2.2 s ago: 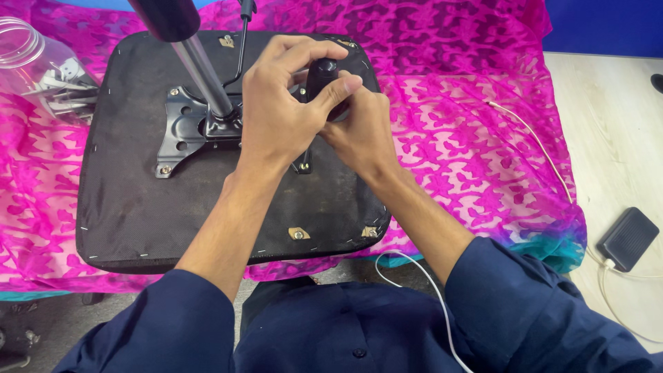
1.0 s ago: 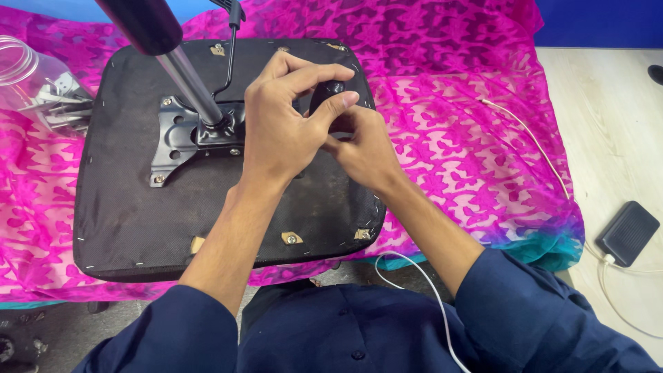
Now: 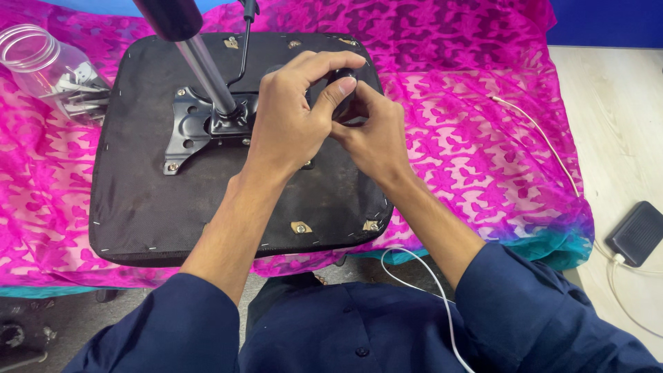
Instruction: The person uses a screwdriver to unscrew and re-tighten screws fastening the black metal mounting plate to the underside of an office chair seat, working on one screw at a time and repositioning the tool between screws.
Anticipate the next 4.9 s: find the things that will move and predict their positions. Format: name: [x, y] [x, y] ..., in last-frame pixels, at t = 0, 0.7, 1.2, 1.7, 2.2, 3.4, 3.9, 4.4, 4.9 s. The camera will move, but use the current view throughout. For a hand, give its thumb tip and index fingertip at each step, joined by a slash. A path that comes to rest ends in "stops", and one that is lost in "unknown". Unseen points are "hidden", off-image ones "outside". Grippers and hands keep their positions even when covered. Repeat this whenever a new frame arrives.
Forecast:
black-handled screwdriver: [340, 91] [323, 88] [333, 92] [337, 99] [340, 99] [323, 105] [326, 102] [330, 98] [330, 98]
left hand: [354, 83]/[359, 58] [345, 90]/[338, 62] [350, 90]/[349, 62] [355, 98]/[359, 72] [362, 92]/[360, 72] [347, 98]/[339, 74] [343, 105]/[342, 80] [359, 100]/[344, 73] [354, 102]/[343, 74]
right hand: [322, 116]/[334, 95] [316, 120]/[318, 104] [327, 115]/[328, 105] [323, 116]/[337, 107] [329, 118]/[329, 98] [320, 127]/[320, 104] [327, 123]/[328, 112] [323, 124]/[326, 104] [324, 126]/[325, 119]

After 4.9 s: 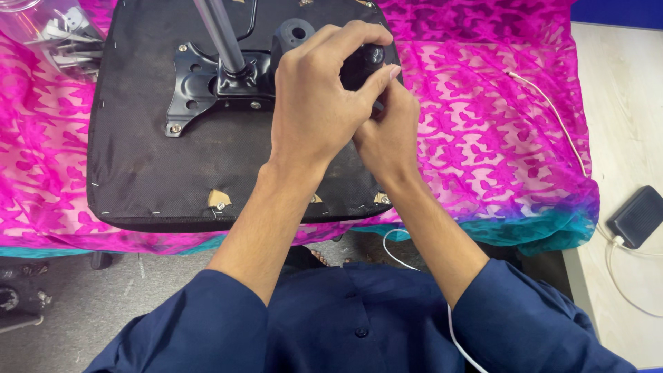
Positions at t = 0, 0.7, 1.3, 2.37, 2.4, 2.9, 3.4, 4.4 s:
black-handled screwdriver: [363, 64] [371, 65] [359, 69] [358, 58] [358, 58] [364, 66] [381, 74] [375, 70]
left hand: [392, 70]/[386, 36] [394, 67]/[392, 36] [380, 80]/[382, 44] [381, 69]/[376, 30] [381, 70]/[376, 29] [404, 81]/[382, 38] [405, 74]/[407, 41] [405, 74]/[402, 33]
right hand: [351, 96]/[351, 88] [351, 95]/[357, 82] [351, 94]/[354, 78] [344, 94]/[342, 77] [344, 95]/[343, 77] [351, 104]/[345, 85] [359, 99]/[362, 101] [353, 107]/[353, 104]

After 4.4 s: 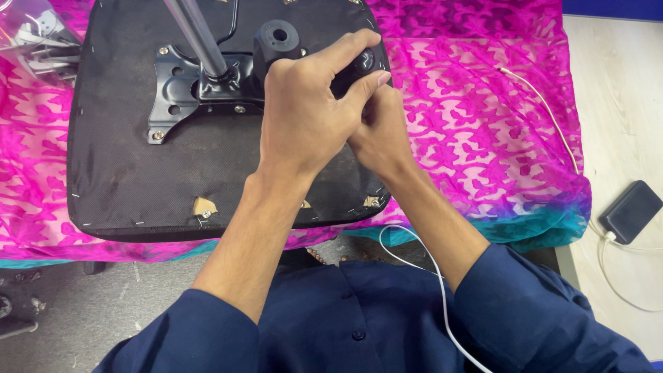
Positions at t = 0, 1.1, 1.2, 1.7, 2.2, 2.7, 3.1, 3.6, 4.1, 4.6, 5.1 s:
black-handled screwdriver: [354, 69] [359, 73] [359, 75] [356, 85] [347, 65] [344, 76] [341, 69] [348, 69] [334, 74] [333, 52] [337, 59]
left hand: [383, 74]/[377, 32] [384, 84]/[385, 42] [382, 85]/[388, 42] [397, 96]/[386, 59] [378, 67]/[374, 31] [391, 79]/[377, 47] [375, 74]/[365, 37] [360, 76]/[368, 46] [373, 86]/[356, 43] [367, 63]/[336, 47] [361, 70]/[353, 33]
right hand: [336, 107]/[336, 105] [336, 107]/[334, 97] [338, 105]/[337, 97] [331, 113]/[331, 100] [327, 101]/[325, 87] [324, 106]/[323, 93] [326, 107]/[320, 88] [322, 104]/[322, 88] [325, 104]/[317, 87] [318, 97]/[322, 83] [322, 99]/[319, 80]

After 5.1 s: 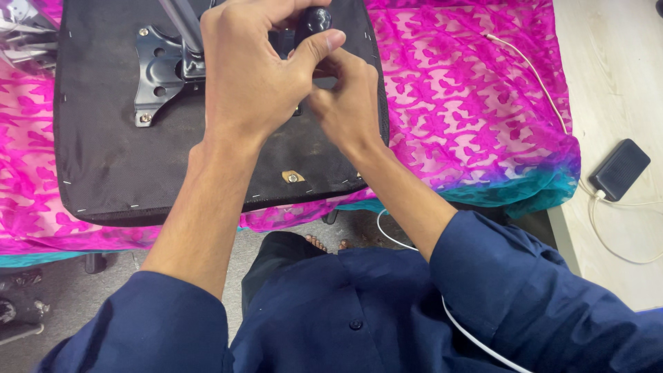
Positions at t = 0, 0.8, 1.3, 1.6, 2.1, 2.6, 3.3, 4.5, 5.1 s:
black-handled screwdriver: [313, 28] [327, 39] [315, 49] [329, 46] [338, 44] [338, 36] [333, 36] [336, 27] [321, 26]
left hand: [336, 36]/outside [360, 44]/[351, 0] [350, 67]/[340, 17] [351, 59]/[339, 9] [365, 52]/[370, 6] [370, 44]/[367, 11] [370, 44]/[363, 7] [363, 30]/[356, 2] [363, 31]/[340, 3]
right hand: [302, 75]/[298, 55] [314, 76]/[318, 68] [304, 78]/[308, 40] [311, 77]/[312, 60] [319, 82]/[317, 53] [318, 74]/[315, 45] [312, 61]/[319, 44] [316, 68]/[323, 26] [322, 59]/[333, 37]

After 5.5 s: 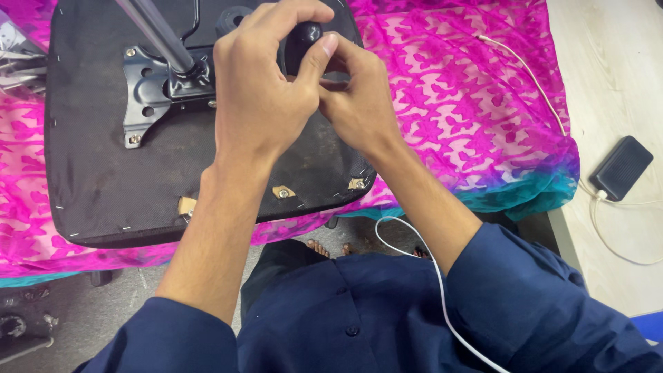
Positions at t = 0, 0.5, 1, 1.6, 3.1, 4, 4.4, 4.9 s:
black-handled screwdriver: [302, 45] [309, 52] [286, 49] [293, 64] [279, 77] [259, 35] [263, 27] [304, 42]
left hand: [327, 39]/[323, 15] [341, 53]/[322, 13] [318, 47]/[283, 11] [329, 59]/[286, 34] [309, 70]/[271, 44] [286, 35]/[254, 18] [288, 29]/[258, 6] [329, 52]/[308, 17]
right hand: [306, 71]/[303, 45] [307, 109]/[303, 81] [301, 91]/outside [300, 119]/[278, 11] [303, 156]/[283, 3] [288, 80]/outside [268, 81]/[272, 51] [291, 83]/[302, 57]

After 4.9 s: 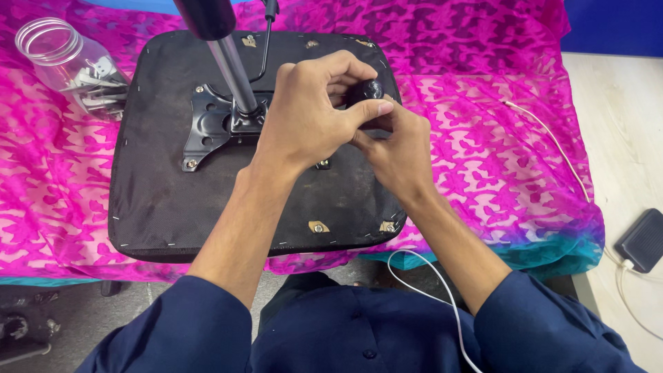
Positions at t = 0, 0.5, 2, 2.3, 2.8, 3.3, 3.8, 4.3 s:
black-handled screwdriver: [364, 94] [367, 110] [384, 114] [381, 109] [384, 112] [378, 107] [385, 120] [380, 120]
left hand: [388, 105]/[372, 77] [396, 121]/[386, 84] [410, 129]/[405, 96] [408, 116]/[406, 85] [410, 126]/[404, 93] [401, 115]/[399, 91] [405, 126]/[412, 98] [397, 130]/[403, 94]
right hand: [345, 125]/[356, 105] [345, 145]/[343, 113] [369, 133]/[377, 131] [368, 139]/[366, 121] [369, 126]/[375, 112] [369, 140]/[369, 114] [361, 134]/[360, 122] [364, 136]/[363, 128]

